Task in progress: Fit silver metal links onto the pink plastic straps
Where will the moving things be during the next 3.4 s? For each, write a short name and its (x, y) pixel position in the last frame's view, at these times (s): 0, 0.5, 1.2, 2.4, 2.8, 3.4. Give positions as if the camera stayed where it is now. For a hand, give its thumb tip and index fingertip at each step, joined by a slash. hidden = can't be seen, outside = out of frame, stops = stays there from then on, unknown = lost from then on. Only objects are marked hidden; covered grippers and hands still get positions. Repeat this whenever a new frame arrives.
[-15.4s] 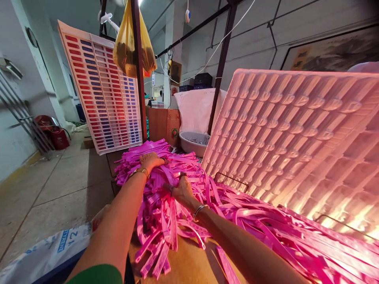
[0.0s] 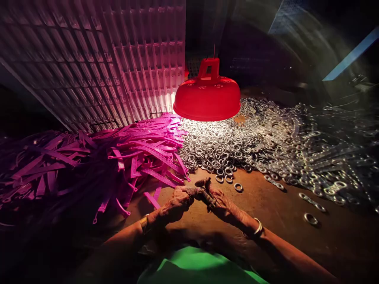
pink plastic strap: (156, 204) (145, 230) (141, 242) (187, 225) stops
silver metal link: (198, 190) (205, 240) (197, 234) (225, 225) stops
pink plastic strap: hidden hidden hidden hidden (162, 158) (170, 169)
left hand: (200, 191)/(199, 199) (210, 239)/(189, 249) (207, 239)/(196, 248) (155, 154)/(163, 148) (155, 154)/(158, 151) (166, 166)/(172, 164)
right hand: (198, 193)/(193, 194) (200, 254)/(198, 237) (209, 259)/(199, 243) unknown

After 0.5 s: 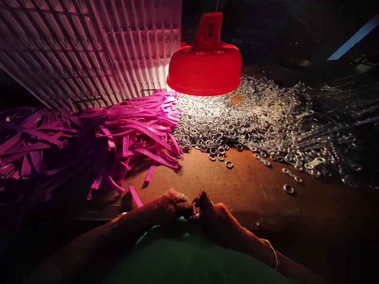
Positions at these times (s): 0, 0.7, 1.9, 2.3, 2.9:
pink plastic strap: (139, 201) (135, 211) (179, 196) stops
silver metal link: (195, 207) (189, 203) (214, 196) stops
pink plastic strap: hidden hidden hidden (155, 138) (163, 148)
left hand: (200, 205)/(180, 214) (197, 205)/(187, 214) (147, 133)/(156, 126) (148, 132)/(151, 130) (160, 144)/(166, 142)
right hand: (191, 218)/(190, 206) (198, 222)/(190, 210) unknown

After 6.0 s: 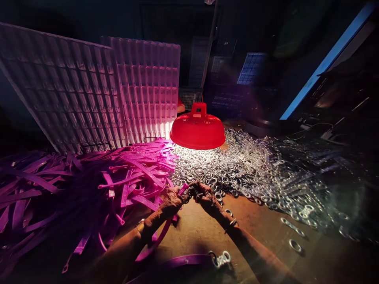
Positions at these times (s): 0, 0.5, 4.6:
pink plastic strap: (160, 236) (170, 225) (142, 269)
silver metal link: (191, 189) (195, 184) (197, 263)
left hand: (191, 196)/(186, 200) (193, 185)/(197, 184) (207, 266)/(195, 279)
right hand: (195, 193)/(189, 190) (197, 185)/(197, 187) outside/(200, 276)

